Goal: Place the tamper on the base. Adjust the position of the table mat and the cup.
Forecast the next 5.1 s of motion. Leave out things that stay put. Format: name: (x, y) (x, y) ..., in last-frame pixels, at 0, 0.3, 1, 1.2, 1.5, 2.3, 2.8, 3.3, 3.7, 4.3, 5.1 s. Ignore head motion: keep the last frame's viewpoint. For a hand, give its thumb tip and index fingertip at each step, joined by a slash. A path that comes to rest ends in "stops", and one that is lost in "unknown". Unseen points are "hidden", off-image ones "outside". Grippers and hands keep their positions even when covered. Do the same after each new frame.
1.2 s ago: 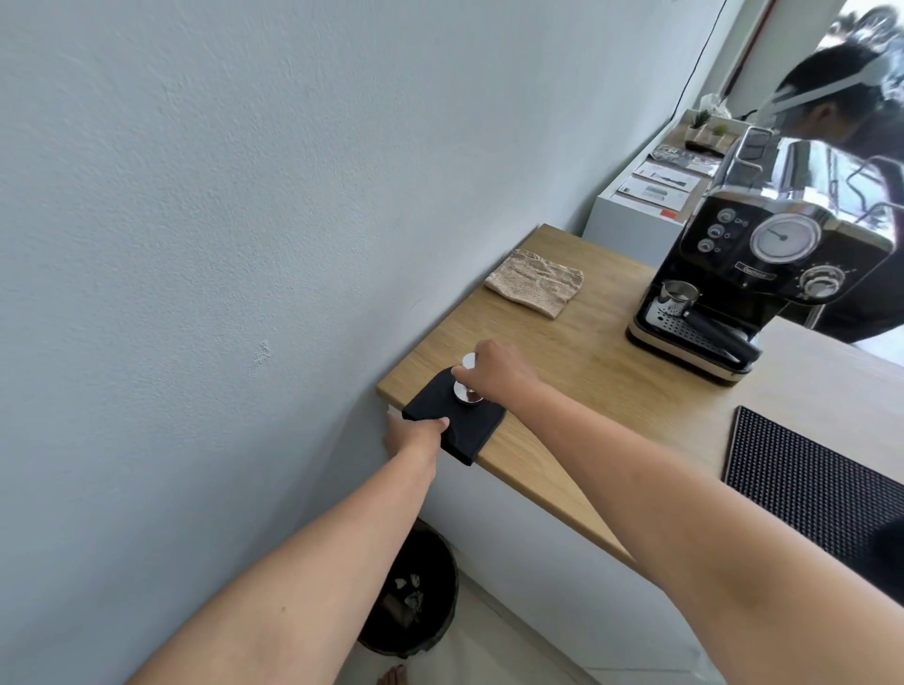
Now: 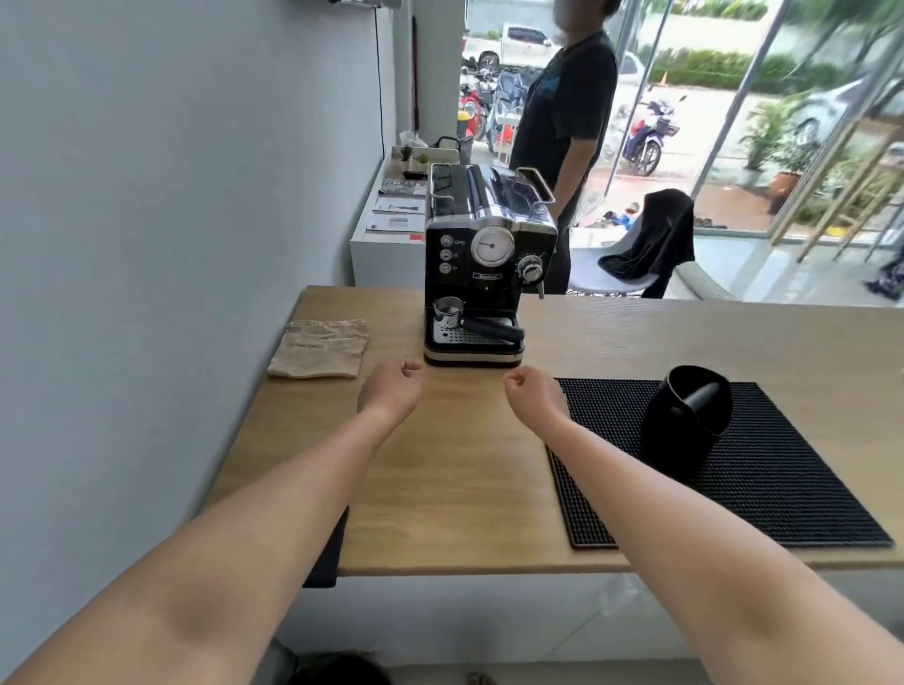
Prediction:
black rubber bar mat: (706, 463) (706, 463) (706, 463) (706, 463) (706, 463) (706, 463) (695, 464) (694, 469) (597, 475) (520, 476) (510, 478)
black knock box cup: (686, 417) (686, 417) (686, 417) (686, 417) (686, 417) (686, 417) (680, 407) (672, 409) (580, 414) (520, 414) (511, 416)
left hand: (416, 380)/(422, 366) (432, 368)/(425, 351) (450, 364)/(450, 351) (467, 376)/(469, 363) (502, 417)/(504, 406) (574, 459)/(541, 432) (576, 429)/(569, 435) (562, 421)/(557, 420) (463, 429)/(453, 428) (391, 447)/(385, 448) (380, 457)/(368, 461)
right hand: (514, 381)/(504, 384) (526, 363)/(518, 361) (535, 369)/(536, 363) (552, 383)/(553, 378) (583, 423)/(581, 415) (778, 485)/(776, 470) (805, 466)/(827, 466) (819, 458)/(811, 453) (726, 455)/(720, 451) (662, 470)/(662, 466) (652, 471)/(654, 468)

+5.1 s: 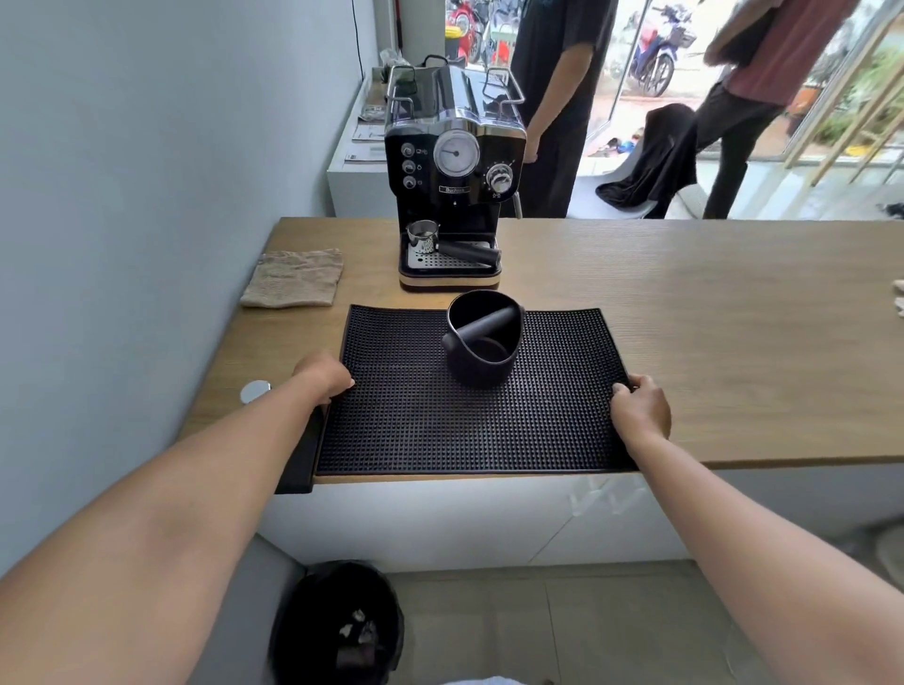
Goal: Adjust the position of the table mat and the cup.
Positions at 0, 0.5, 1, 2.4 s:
black knock box cup: (483, 338) (477, 333) (476, 333) (545, 319)
left hand: (352, 380)/(341, 384) (348, 382)/(334, 387) (344, 373)/(342, 361) (515, 311)/(504, 301)
right hand: (621, 385)/(624, 383) (616, 379)/(623, 379) (616, 393)/(620, 364) (592, 305)/(581, 292)

